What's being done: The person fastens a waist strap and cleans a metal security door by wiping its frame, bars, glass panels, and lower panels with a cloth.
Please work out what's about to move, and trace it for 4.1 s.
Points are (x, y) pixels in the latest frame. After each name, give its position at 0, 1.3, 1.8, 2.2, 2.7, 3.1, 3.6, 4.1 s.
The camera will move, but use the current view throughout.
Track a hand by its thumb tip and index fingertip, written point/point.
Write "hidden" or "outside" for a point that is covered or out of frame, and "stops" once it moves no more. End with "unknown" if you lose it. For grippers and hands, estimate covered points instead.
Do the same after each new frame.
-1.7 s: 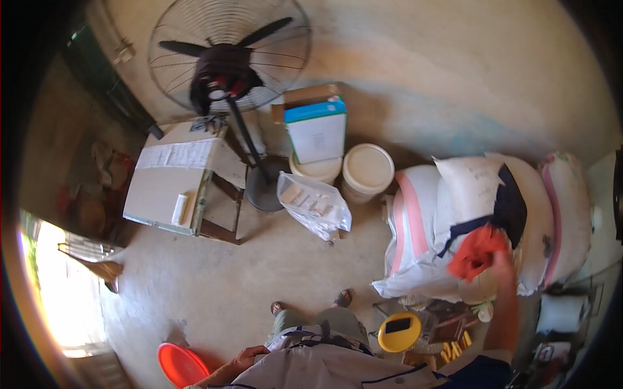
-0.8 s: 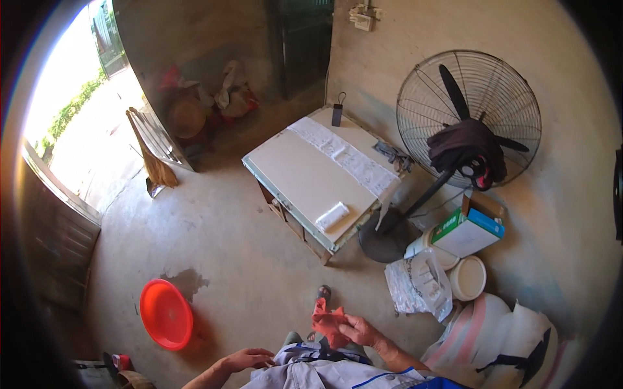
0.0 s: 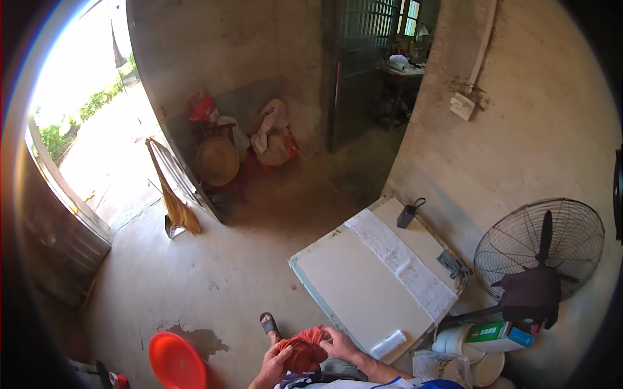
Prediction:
red cloth: (304, 352) (279, 164) (319, 141) (338, 113) (354, 98) (367, 36) outside (350, 52)
left hand: (288, 348)/(292, 340) (284, 174)/(288, 176) (313, 140)/(317, 142) (334, 115)/(337, 116) (340, 86)/(340, 82) (339, 68)/(331, 63) stops
right hand: (319, 341)/(319, 333) (281, 161)/(280, 159) (318, 142)/(320, 143) (337, 112)/(342, 113) (356, 99)/(356, 99) (370, 38)/(370, 34) outside (348, 58)/(346, 51)

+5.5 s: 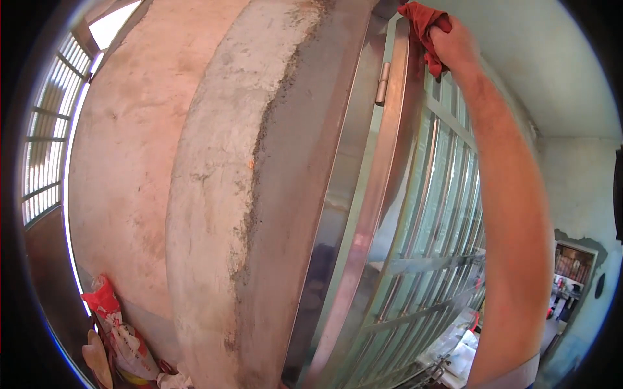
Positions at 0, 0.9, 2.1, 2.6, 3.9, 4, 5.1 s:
red cloth: (427, 31) outside (329, 213) outside (429, 255) (413, 291) outside
right hand: (431, 25)/(437, 22) outside (340, 248)/(341, 239) outside (458, 234)/(458, 225) (424, 282)/(427, 275) outside

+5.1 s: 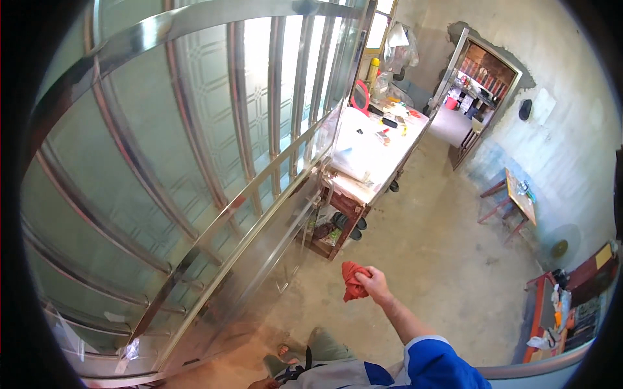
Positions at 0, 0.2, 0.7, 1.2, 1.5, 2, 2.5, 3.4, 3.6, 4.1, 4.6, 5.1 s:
red cloth: (354, 280) (359, 254) (387, 190) (379, 172) (367, 191) (378, 184) (390, 152) (394, 163) (394, 163) (394, 163) hidden hidden
right hand: (356, 274)/(358, 272) (365, 247)/(365, 245) (389, 186)/(389, 187) (374, 182)/(374, 177) (365, 211)/(363, 201) (381, 191)/(380, 183) (391, 160)/(390, 155) (390, 192)/(385, 188) (410, 244)/(407, 245) (400, 230)/(398, 232) (386, 230)/(384, 235) (385, 274)/(381, 280)

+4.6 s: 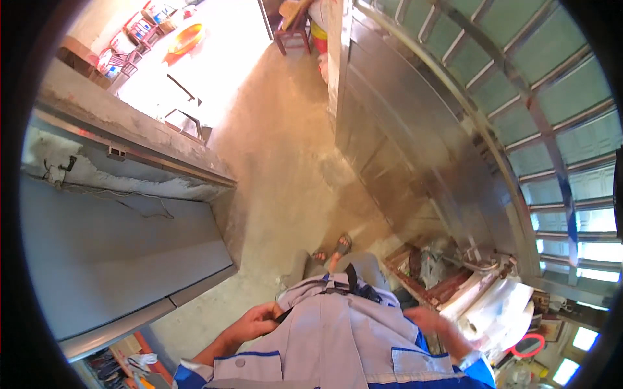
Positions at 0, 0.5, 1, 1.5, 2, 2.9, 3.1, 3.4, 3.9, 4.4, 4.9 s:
left hand: (279, 327)/(279, 323) (323, 296)/(332, 287) (339, 299)/(338, 284) (344, 301)/(347, 292) (360, 288)/(355, 288) (337, 249)/(340, 251) (334, 247)/(337, 251) (367, 276)/(368, 276) (347, 273)/(344, 273) (287, 253)/(295, 251) (213, 247)/(217, 250)
right hand: (402, 323)/(398, 319) (361, 296)/(357, 289) (357, 292)/(354, 281) (362, 288)/(355, 275) (377, 269)/(371, 263) (374, 254)/(364, 252) (371, 251)/(360, 248) (363, 239)/(354, 233) (353, 297)/(352, 291) (401, 333)/(397, 319) (392, 269)/(386, 295)

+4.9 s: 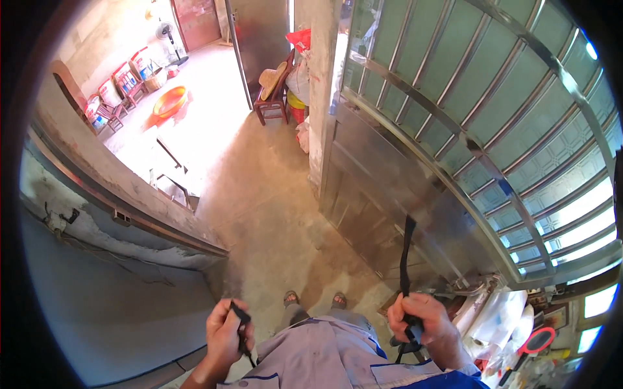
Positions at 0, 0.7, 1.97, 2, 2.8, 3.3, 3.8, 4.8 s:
left hand: (243, 310)/(246, 313) (354, 320)/(358, 318) (363, 333)/(361, 333) (363, 334)/(361, 331) (346, 342)/(365, 334) (330, 340)/(350, 336) (377, 344)/(370, 345) (370, 344)/(371, 341)
right hand: (403, 305)/(402, 325) (338, 311)/(329, 303) (365, 352)/(360, 345) (365, 352)/(360, 346) (375, 326)/(368, 322) (382, 357)/(373, 352) (389, 348)/(389, 342) (375, 355)/(378, 342)

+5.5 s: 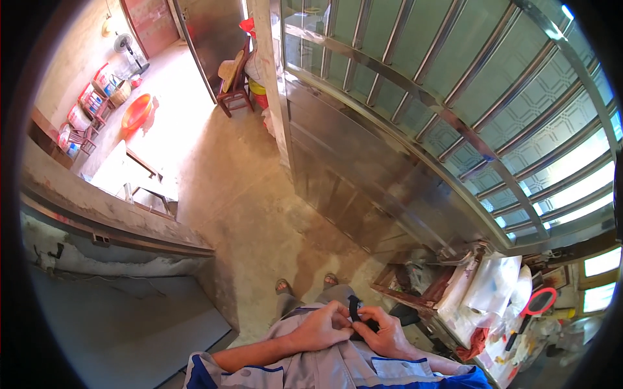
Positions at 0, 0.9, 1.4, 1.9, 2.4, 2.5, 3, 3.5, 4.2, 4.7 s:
right hand: (357, 327)/(360, 313) (351, 335)/(350, 325) (358, 332)/(355, 318) (358, 339)/(354, 323) (364, 328)/(352, 319) (361, 334)/(352, 321) (358, 334)/(350, 325) (364, 324)/(352, 318) stops

